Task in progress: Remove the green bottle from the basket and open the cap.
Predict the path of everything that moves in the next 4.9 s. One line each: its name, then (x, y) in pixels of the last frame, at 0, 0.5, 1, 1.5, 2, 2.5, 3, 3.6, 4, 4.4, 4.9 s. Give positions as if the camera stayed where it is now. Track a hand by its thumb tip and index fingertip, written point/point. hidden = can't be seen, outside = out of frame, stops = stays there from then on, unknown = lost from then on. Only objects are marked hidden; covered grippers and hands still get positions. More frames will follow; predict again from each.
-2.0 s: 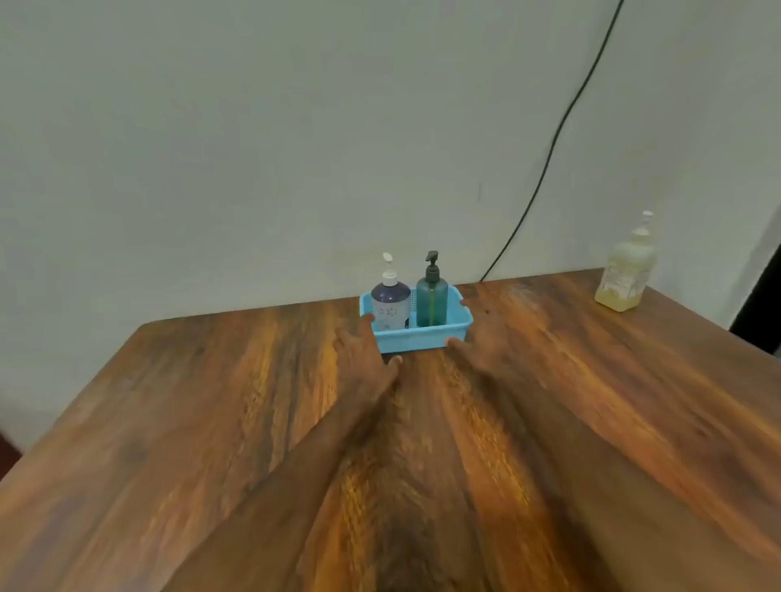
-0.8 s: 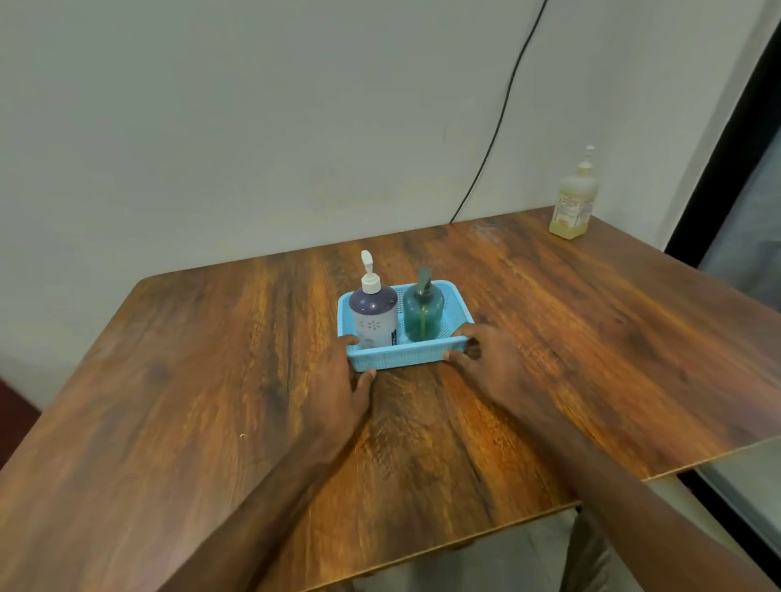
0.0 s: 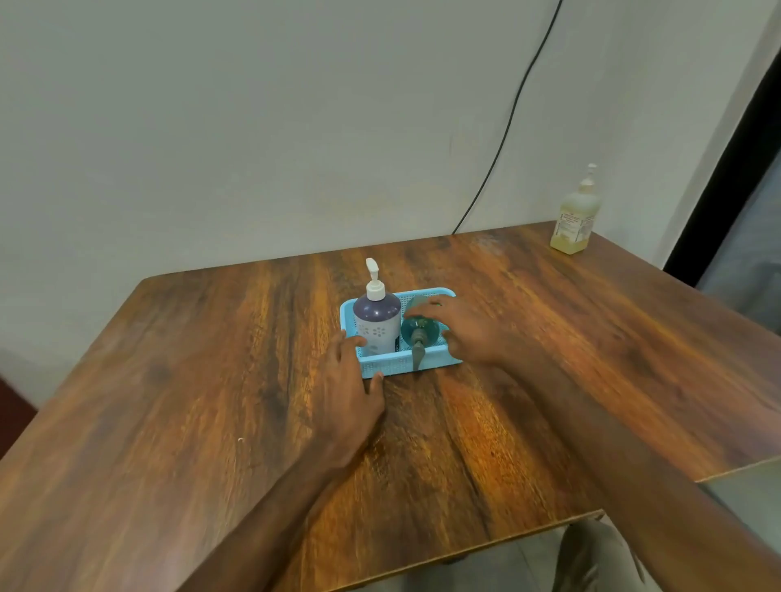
light blue plastic basket: (402, 337) (404, 335) (403, 330) (408, 317) stops
green bottle: (420, 327) (421, 311) (432, 305) (438, 368) (431, 362) stops
green pump cap with yellow tube: (419, 343) (423, 306) (442, 250) (440, 322) stops
large white bottle: (575, 222) (575, 222) (575, 222) (575, 222) (575, 222) (575, 222) (575, 222) (578, 222) (582, 253) (564, 296) (527, 380)
white pump cap with white tube: (588, 179) (588, 179) (588, 179) (588, 179) (588, 179) (588, 179) (588, 179) (591, 180) (597, 206) (578, 241) (542, 311)
left hand: (383, 369)/(358, 335) (382, 376)/(364, 337) (378, 355)/(366, 341) (381, 348)/(363, 324) (464, 394)/(457, 375) (565, 312)/(552, 313) (576, 292)/(564, 294) (568, 287)/(558, 289) (571, 302)/(564, 296) unknown
right hand: (448, 340)/(410, 312) (428, 333)/(419, 295) (428, 297)/(443, 270) (428, 369)/(452, 325) (459, 375)/(475, 336) (567, 307)/(573, 297) (562, 266)/(580, 261) (561, 244)/(588, 229) (565, 280)/(592, 262) unknown

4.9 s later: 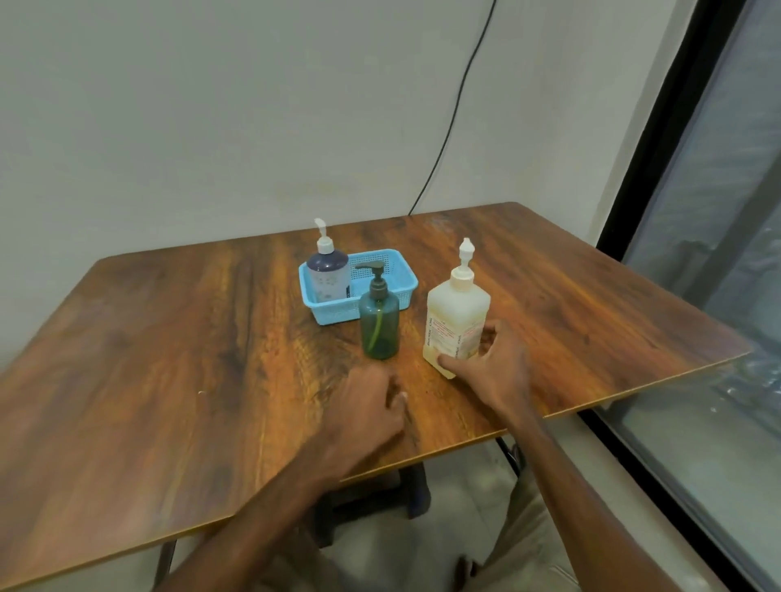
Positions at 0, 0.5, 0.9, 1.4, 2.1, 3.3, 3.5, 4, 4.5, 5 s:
green bottle: (379, 325) (379, 325) (382, 322) (362, 328) (357, 325) (361, 330) (370, 328) (369, 329) (357, 327) (359, 329)
green pump cap with yellow tube: (377, 281) (377, 281) (378, 281) (360, 289) (352, 281) (357, 279) (366, 278) (365, 281) (353, 280) (353, 278)
large white bottle: (454, 327) (444, 311) (434, 303) stops
white pump cap with white tube: (464, 266) (453, 253) (443, 248) stops
left hand: (407, 387)/(406, 389) (384, 356)/(356, 329) (399, 337)/(363, 299) (379, 343)/(354, 305) (375, 338)/(351, 299) (374, 342)/(359, 307) (380, 342)/(369, 302) (376, 346)/(370, 304) (365, 346)/(362, 306) (367, 346)/(363, 307)
right hand: (437, 358)/(478, 325) (429, 341)/(470, 310) (433, 324)/(445, 307) (358, 321)/(386, 288) (345, 297)/(361, 275) (358, 296)/(367, 267) (351, 296)/(377, 271) (354, 296)/(381, 273) (352, 300)/(371, 271) (350, 303)/(368, 267)

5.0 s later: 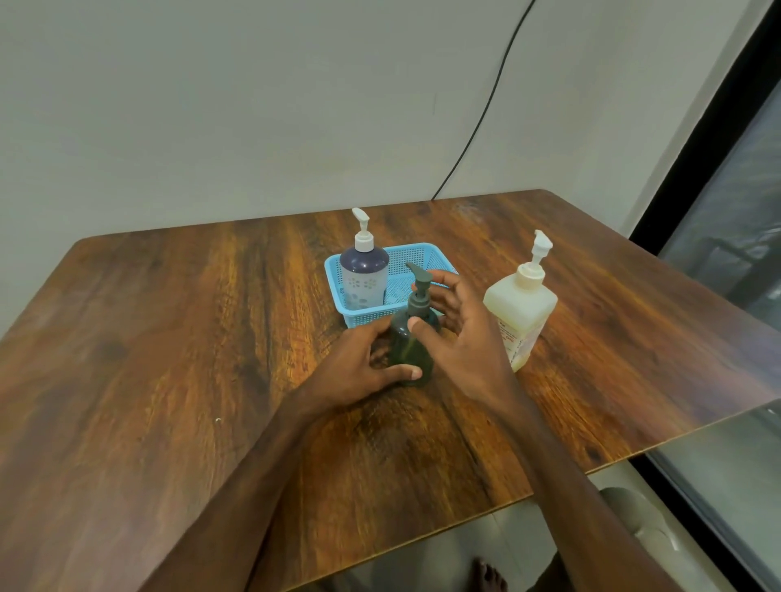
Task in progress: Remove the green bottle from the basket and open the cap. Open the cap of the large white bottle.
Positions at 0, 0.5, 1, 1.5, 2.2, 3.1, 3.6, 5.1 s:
green bottle: (414, 349) (413, 350) (414, 348) (407, 348) (401, 348) (455, 355) stops
green pump cap with yellow tube: (420, 293) (419, 297) (449, 208) (460, 250) (436, 342) (481, 407) stops
large white bottle: (517, 320) (517, 320) (517, 320) (517, 320) (517, 320) (520, 329) (528, 334) (524, 334)
left hand: (420, 367)/(410, 317) (418, 367)/(409, 315) (417, 371)/(409, 317) (410, 372)/(401, 321) (408, 372)/(394, 315) (488, 325)/(483, 292) (542, 276)/(528, 268) (544, 326)/(515, 276)
right hand: (408, 320)/(429, 275) (403, 313)/(427, 284) (440, 220)/(448, 195) (445, 260)/(458, 237) (440, 351)/(445, 346) (499, 328)/(555, 284) (513, 326)/(535, 287) (515, 275)/(545, 242)

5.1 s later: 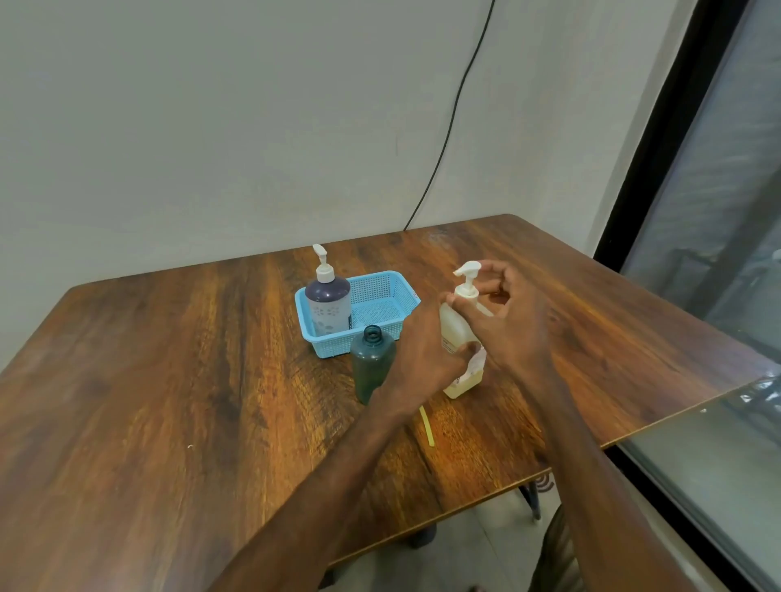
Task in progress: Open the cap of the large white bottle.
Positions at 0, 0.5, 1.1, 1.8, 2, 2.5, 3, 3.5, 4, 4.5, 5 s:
white pump cap with white tube: (467, 286) (463, 284) (465, 284) (465, 281) (464, 282) (499, 167) (493, 187) (544, 157) (534, 238) (498, 350) (499, 422)
left hand: (483, 339)/(456, 296) (478, 341)/(449, 293) (478, 341)/(452, 296) (479, 340)/(451, 292) (478, 342)/(450, 292) (473, 346)/(447, 292) (473, 345)/(447, 292) (472, 346)/(446, 292) (474, 344)/(449, 292) (476, 345)/(448, 289) (452, 360)/(427, 297)
right hand: (450, 295)/(475, 264) (463, 298)/(475, 268) (459, 295)/(469, 264) (463, 291)/(472, 263) (457, 290)/(471, 267) (495, 171)/(507, 154) (488, 191)/(500, 172) (535, 160)/(553, 144) (522, 234)/(524, 233) (483, 340)/(488, 331) (478, 371)/(474, 328)

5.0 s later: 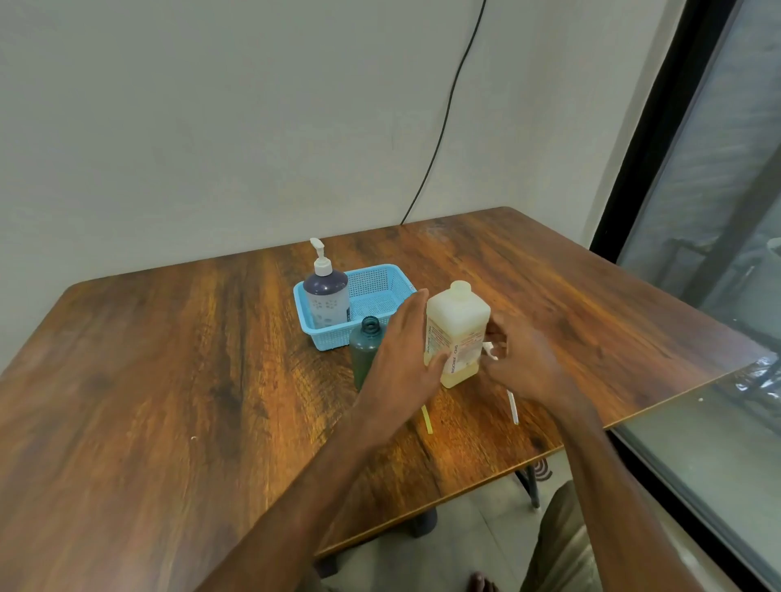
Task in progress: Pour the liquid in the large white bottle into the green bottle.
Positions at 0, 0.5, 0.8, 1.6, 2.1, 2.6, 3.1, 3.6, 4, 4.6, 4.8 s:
green bottle: (367, 353) (372, 354) (385, 349) (381, 357) (377, 356) (377, 358) stops
large white bottle: (456, 336) (455, 334) (455, 336) (449, 334) (447, 337) (447, 334) (449, 332) (448, 327) stops
left hand: (448, 349)/(423, 288) (397, 363)/(339, 320) (414, 364)/(378, 319) (401, 374)/(378, 320) (397, 367)/(380, 315) (399, 371)/(383, 316) (401, 376)/(387, 324) stops
right hand: (475, 360)/(470, 318) (431, 338)/(473, 302) (435, 349)/(468, 303) (446, 367)/(460, 309) (447, 369)/(455, 308) (447, 365)/(450, 306) (448, 362)/(450, 303) (450, 353)/(446, 296) (453, 352)/(449, 292) stops

